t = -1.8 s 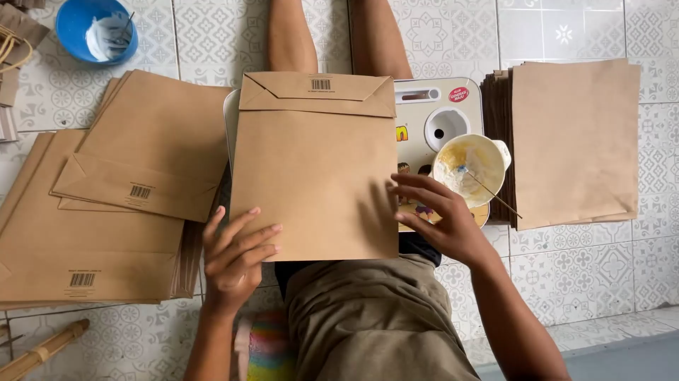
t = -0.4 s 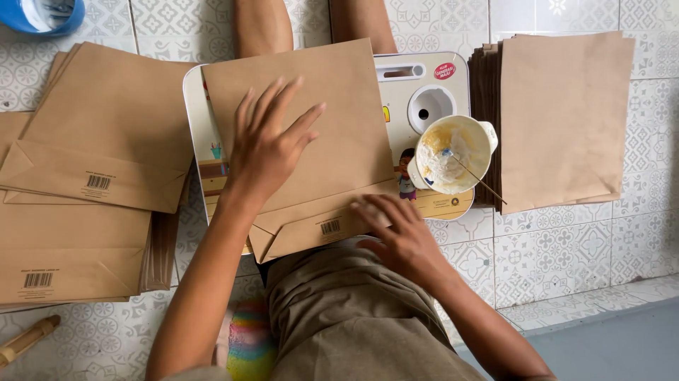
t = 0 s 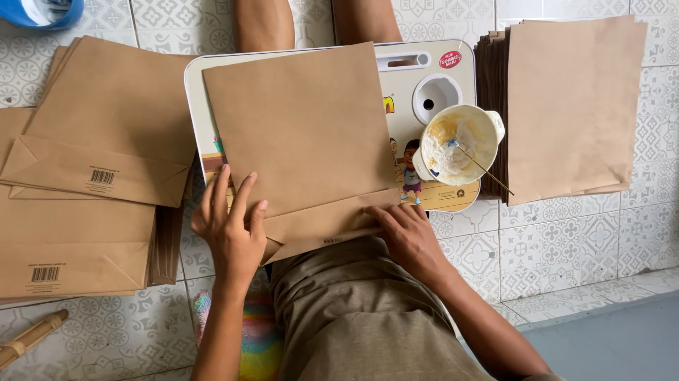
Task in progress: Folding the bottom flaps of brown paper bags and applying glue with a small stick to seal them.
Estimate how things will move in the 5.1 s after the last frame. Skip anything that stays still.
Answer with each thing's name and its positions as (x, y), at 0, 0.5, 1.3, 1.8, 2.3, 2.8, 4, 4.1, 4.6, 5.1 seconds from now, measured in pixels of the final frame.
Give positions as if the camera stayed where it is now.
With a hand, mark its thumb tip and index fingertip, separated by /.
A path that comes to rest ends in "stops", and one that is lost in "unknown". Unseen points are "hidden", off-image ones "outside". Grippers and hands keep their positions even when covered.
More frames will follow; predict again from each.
brown paper bag: (301, 150) (309, 127) (313, 134) (312, 135) (301, 141) stops
thin blue-tipped glue stick: (483, 167) (483, 167) (483, 167) (483, 167) (483, 167) (480, 177) (483, 178) (483, 181) (498, 175) (492, 175)
left hand: (265, 199)/(256, 175) (268, 171)/(263, 149) (289, 224)/(275, 218) (291, 225)/(289, 197) (306, 247)/(291, 196) (308, 242)/(295, 195) stops
right hand: (374, 222)/(366, 206) (374, 210)/(364, 215) (370, 219)/(365, 211) (379, 216)/(366, 175) (486, 222)/(502, 217) (499, 191)/(500, 186) (501, 185)/(501, 182) (505, 189)/(503, 186) (522, 187)/(520, 185) (529, 187)/(526, 186)

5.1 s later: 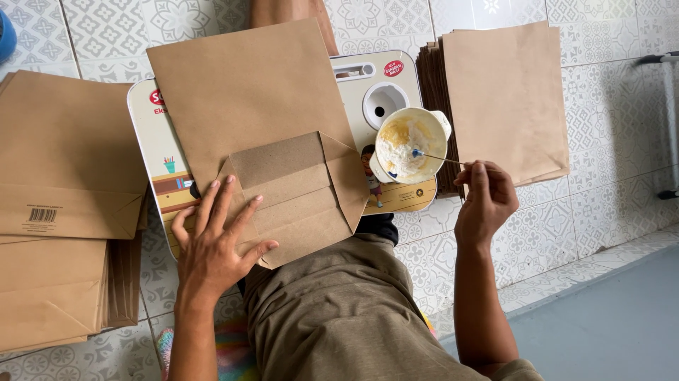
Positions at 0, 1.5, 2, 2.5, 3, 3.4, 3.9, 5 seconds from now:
brown paper bag: (261, 140) (261, 139) (262, 139) (261, 138) (261, 138) (263, 138) (263, 139) (263, 153)
thin blue-tipped glue stick: (447, 160) (437, 161) (443, 160) (426, 162) (431, 159) (431, 157) (426, 161) (459, 157)
left hand: (280, 243)/(260, 201) (279, 241)/(261, 199) (279, 242)/(261, 200) (279, 241)/(261, 200) (279, 241)/(262, 199) (281, 242)/(262, 199) (280, 241)/(263, 199) (276, 262)/(255, 215)
right hand: (480, 166)/(477, 166) (459, 162)/(459, 161) (474, 161)/(471, 158) (442, 166)/(444, 162) (448, 160)/(447, 157) (458, 155)/(454, 155) (445, 162)/(441, 161) (495, 163)/(487, 160)

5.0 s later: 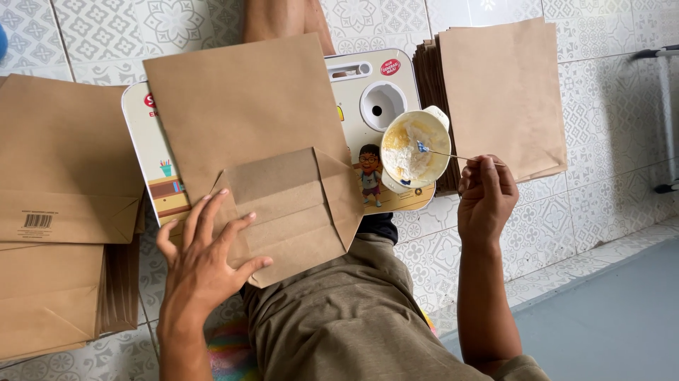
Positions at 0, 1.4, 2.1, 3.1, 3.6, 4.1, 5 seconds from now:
thin blue-tipped glue stick: (454, 157) (348, 189) (400, 182) (442, 135) (450, 136) (447, 137) (443, 139)
left hand: (273, 266)/(250, 218) (298, 249)/(279, 199) stops
right hand: (490, 163)/(482, 159) (365, 198)/(358, 197) (426, 190)/(422, 192) (464, 133)/(456, 135) (480, 135)/(471, 136) (479, 134)/(470, 136) (475, 137)/(465, 140)

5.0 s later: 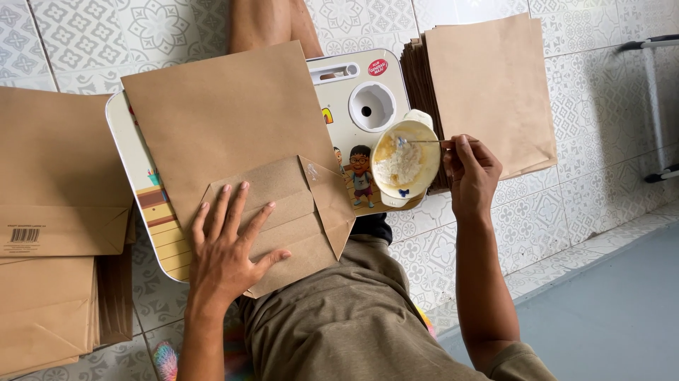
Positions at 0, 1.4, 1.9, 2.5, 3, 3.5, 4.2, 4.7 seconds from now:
thin blue-tipped glue stick: (432, 141) (332, 185) (329, 171) (335, 196) (327, 195) (323, 188) (324, 186) (319, 177)
right hand: (464, 138)/(454, 141) (337, 183)/(333, 179) (324, 168)/(326, 169) (340, 201)/(353, 213) (330, 197)/(343, 210) (322, 188)/(336, 200) (324, 184)/(340, 198) (320, 175)/(334, 190)

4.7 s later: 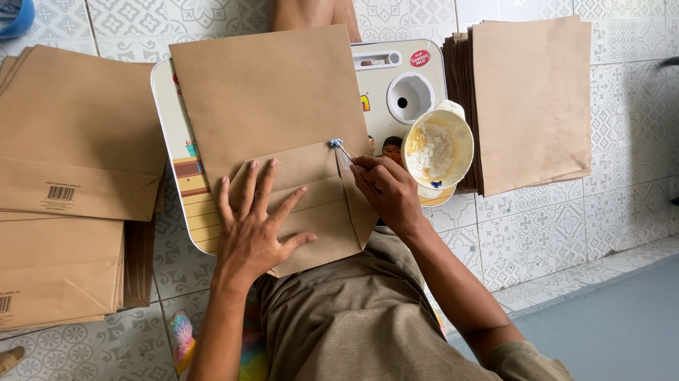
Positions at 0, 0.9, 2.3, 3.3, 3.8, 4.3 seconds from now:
thin blue-tipped glue stick: (354, 166) (366, 193) (356, 173) (472, 166) (467, 137) (455, 133)
right hand: (355, 164)/(368, 181) (367, 195)/(381, 208) (359, 173)/(366, 190) (476, 172)/(482, 169) (459, 139)/(464, 133) (452, 134)/(455, 131)

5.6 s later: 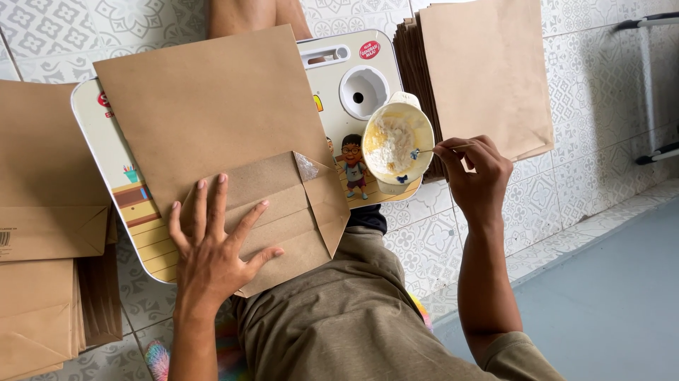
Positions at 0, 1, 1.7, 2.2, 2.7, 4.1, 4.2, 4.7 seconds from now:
thin blue-tipped glue stick: (443, 149) (430, 151) (435, 154) (433, 154) (435, 155) (448, 151) (447, 156) (322, 197)
right hand: (435, 147)/(441, 145) (428, 150)/(429, 149) (429, 154)/(435, 150) (432, 154)/(430, 152) (433, 156)/(432, 155) (452, 150)/(457, 148) (452, 158)/(459, 155) (321, 205)/(322, 203)

